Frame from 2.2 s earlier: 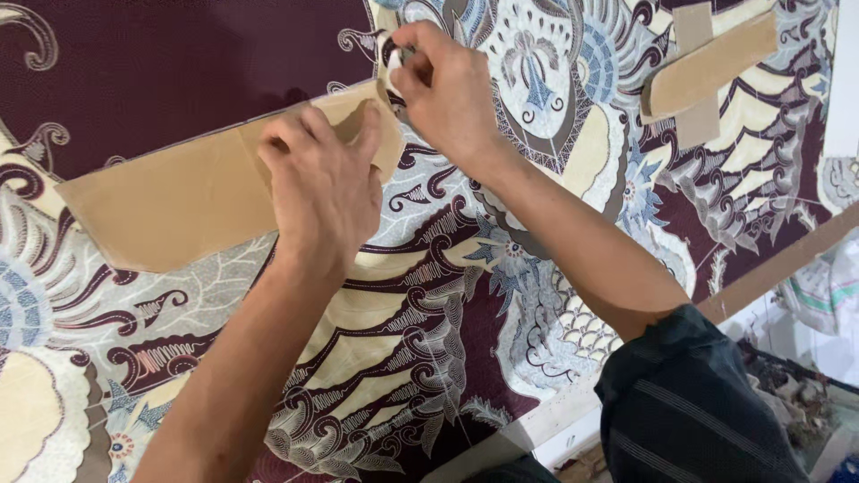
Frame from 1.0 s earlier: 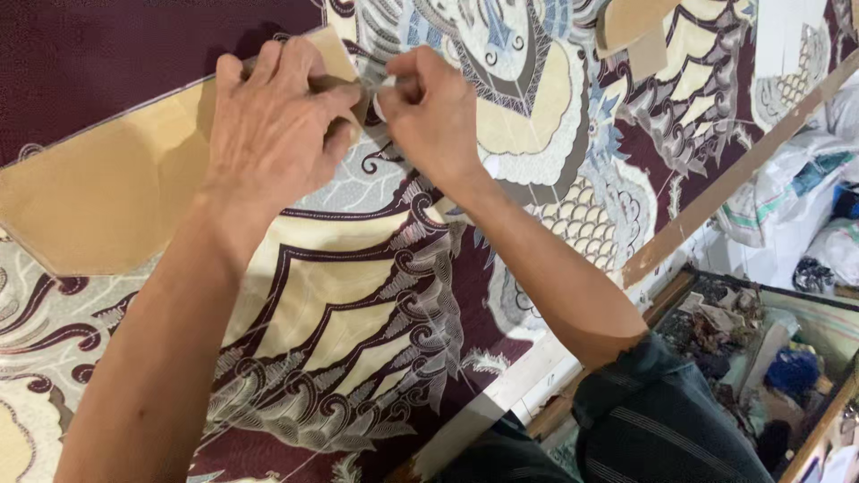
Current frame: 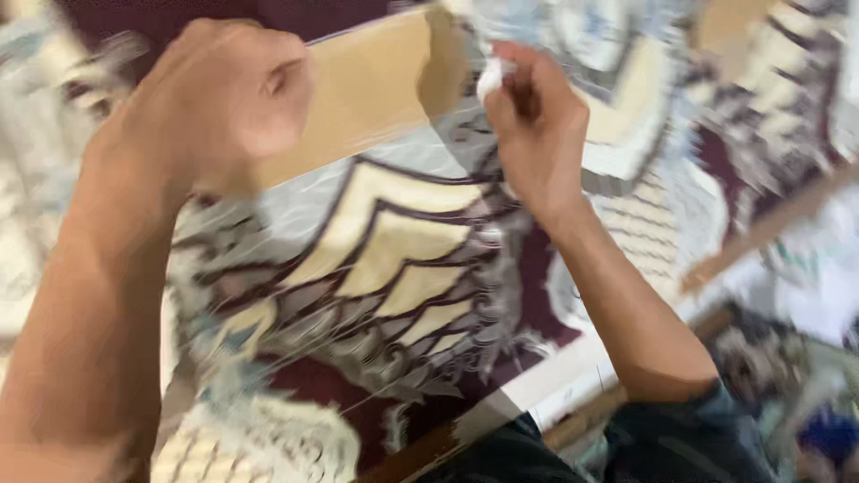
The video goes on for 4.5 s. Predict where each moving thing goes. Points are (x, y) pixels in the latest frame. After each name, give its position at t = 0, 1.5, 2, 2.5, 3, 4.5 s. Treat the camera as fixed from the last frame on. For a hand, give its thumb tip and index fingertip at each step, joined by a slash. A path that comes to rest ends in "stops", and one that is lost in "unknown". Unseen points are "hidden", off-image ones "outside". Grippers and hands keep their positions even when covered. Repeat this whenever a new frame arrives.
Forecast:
wide brown cardboard template with clipped corners: (315, 107) (303, 112) (321, 115) (477, 301) (454, 302) (828, 102)
white tailor's chalk: (490, 78) hidden (481, 120) (478, 110) (447, 61) outside
left hand: (315, 78)/(315, 76) (232, 156)/(269, 148) (312, 156)/(311, 111) (451, 343)/(434, 319) (411, 339)/(333, 351) (241, 414)/(215, 382)
right hand: (495, 95)/(494, 56) (304, 181)/(276, 177) (496, 115)/(485, 105) (488, 117)/(476, 104) (464, 68)/(455, 40) outside/(857, 101)

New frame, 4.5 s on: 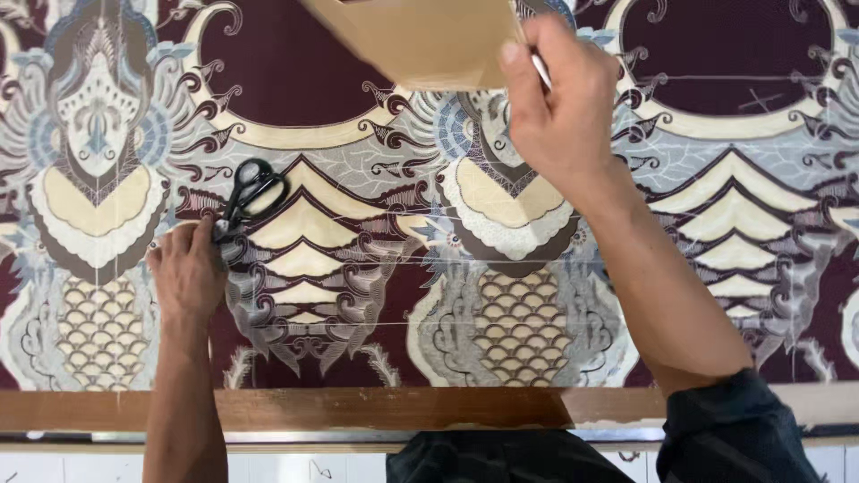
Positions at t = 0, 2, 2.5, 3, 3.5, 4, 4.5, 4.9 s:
wide brown cardboard template with clipped corners: (423, 34) (295, 98) (314, 93) (303, 94) (314, 91) stops
white tailor's chalk: (541, 68) hidden (418, 92) (427, 95) (435, 97) stops
black-handled tailor's scissors: (235, 215) hidden hidden hidden (115, 192) stops
left hand: (208, 249)/(204, 218) (240, 115)/(228, 111) unknown
right hand: (515, 38)/(524, 63) (384, 90)/(397, 97) (399, 92)/(414, 97) (395, 93)/(411, 99) (408, 98)/(425, 102) stops

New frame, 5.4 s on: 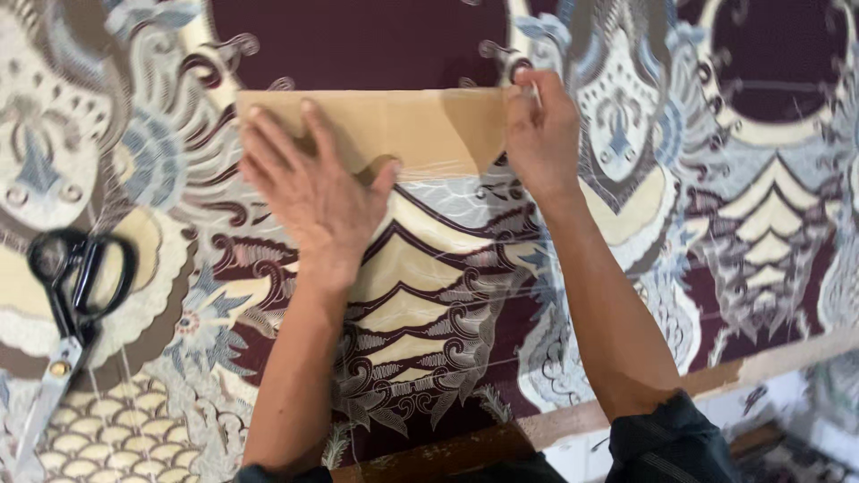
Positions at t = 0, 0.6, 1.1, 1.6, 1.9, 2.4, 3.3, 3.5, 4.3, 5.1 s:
wide brown cardboard template with clipped corners: (376, 134) (378, 136) (384, 139) (370, 130) (353, 136) (356, 126) (363, 125) (359, 117) (359, 123) (405, 129)
white tailor's chalk: (432, 116) (272, 84) (289, 84) (428, 85) (476, 87) (488, 84) (508, 78) hidden hidden (305, 175)
left hand: (395, 154)/(301, 99) (400, 168)/(295, 101) (402, 159)/(299, 94) (393, 154)/(396, 98) (380, 152)/(402, 103) (397, 151)/(413, 98) (488, 136)/(491, 102) (490, 138)/(494, 101) (487, 143)/(490, 108) (384, 103)/(353, 130)
right hand: (502, 99)/(500, 86) (291, 77)/(273, 71) (317, 86)/(296, 82) (454, 92)/(437, 86) (493, 87)/(479, 86) (424, 93)/(413, 80) (515, 82)/(515, 70) (514, 108)/(514, 104) (489, 169)/(486, 165) (331, 191)/(313, 175)

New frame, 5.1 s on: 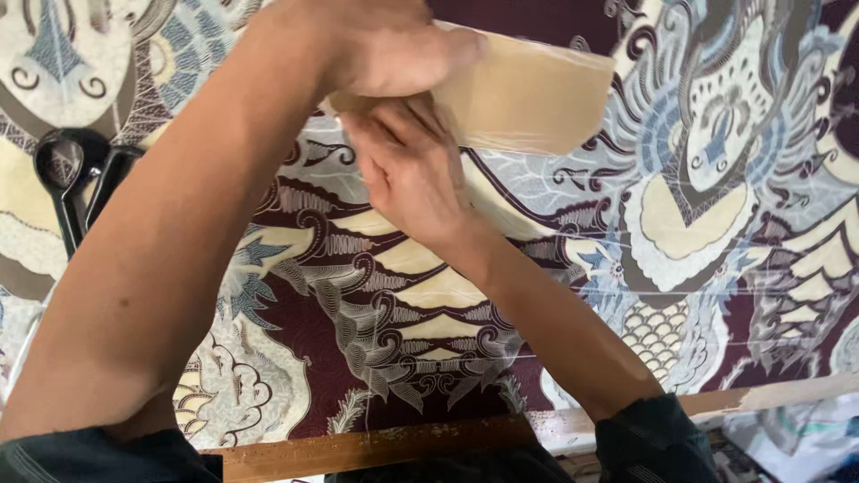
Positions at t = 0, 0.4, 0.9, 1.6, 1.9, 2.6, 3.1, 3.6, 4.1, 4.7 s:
wide brown cardboard template with clipped corners: (476, 87) (491, 94) (494, 86) (424, 63) (456, 58) (561, 74) (527, 149) (517, 250) (567, 347) (591, 386)
white tailor's chalk: (340, 122) hidden hidden (634, 147) (510, 6) (492, 125) (480, 203) (635, 363) (635, 378) (636, 397)
left hand: (464, 48)/(406, 73) (462, 57)/(415, 75) (441, 79)/(409, 89) (402, 113)/(427, 83) (463, 105)/(448, 72) (489, 112)/(481, 34) (500, 215)/(484, 148) (560, 315)/(562, 294) (634, 461)/(638, 453) (541, 379)/(529, 378)
right hand: (367, 148)/(350, 124) (347, 136)/(331, 112) (383, 143)/(363, 129) (644, 141)/(634, 133) (534, 8)/outside outside (494, 209)/(478, 193) (623, 357)/(617, 345) (650, 459)/(658, 411) (645, 396)/(628, 366)

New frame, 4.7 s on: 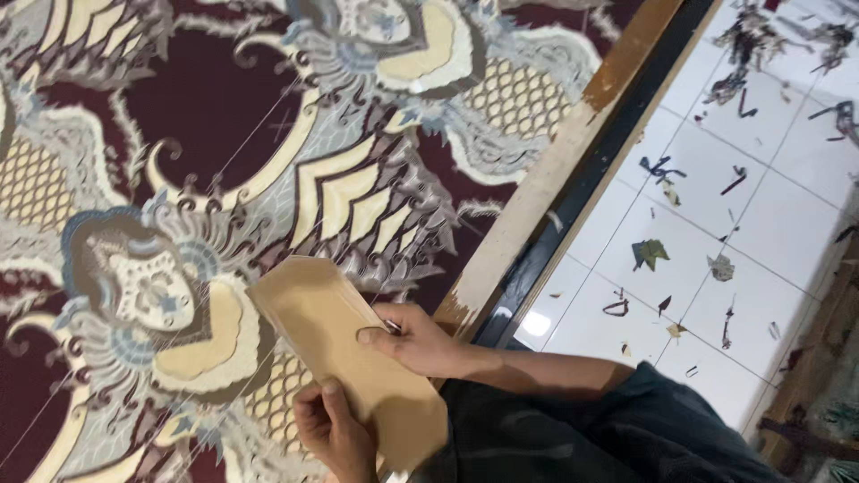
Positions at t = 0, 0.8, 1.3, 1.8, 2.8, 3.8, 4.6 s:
wide brown cardboard template with clipped corners: (349, 360) (389, 328) (370, 305) (370, 278) outside stops
narrow brown cardboard strip with rounded end: hidden (467, 33) (467, 33) (467, 33) (292, 193) outside outside
small notched rectangular cardboard template: hidden (457, 53) (457, 53) (457, 53) (294, 189) (376, 155) (270, 282)
left hand: (329, 386)/(334, 389) (383, 349)/(368, 333) (346, 334)/(338, 322) (362, 283)/(352, 276) (329, 258)/(288, 265) (393, 206)/(384, 208) (320, 291)/(300, 280)
right hand: (365, 333)/(355, 326) (399, 303)/(387, 291) (513, 143)/(516, 153) (457, 143)/(463, 139) (335, 164)/(318, 144) (427, 186)/(418, 189) (342, 254)/(338, 248)

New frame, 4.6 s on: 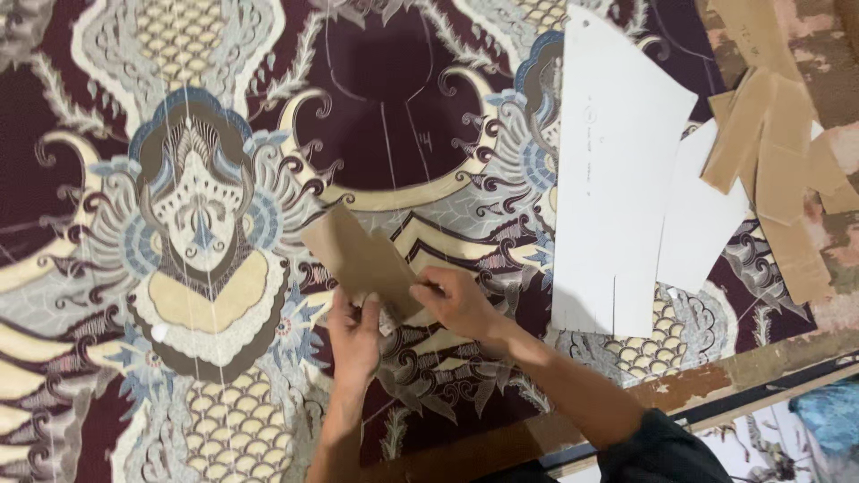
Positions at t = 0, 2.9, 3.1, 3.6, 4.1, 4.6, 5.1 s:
small notched rectangular cardboard template: (362, 260) (567, 90) (567, 90) (567, 90) (567, 90) hidden hidden
triangular cardboard template: hidden hidden (428, 112) (768, 254) (471, 353) (192, 348) (188, 346)
left hand: (372, 297)/(364, 276) (352, 164)/(328, 140) (410, 126)/(349, 111) (745, 244)/(734, 245) (422, 435)/(414, 421) (117, 375)/(118, 353) (170, 369)/(176, 344)
right hand: (414, 284)/(412, 277) outside (458, 72)/(460, 72) (817, 206)/(796, 228) (498, 369)/(506, 377) (211, 349)/(218, 342) (210, 349)/(214, 341)

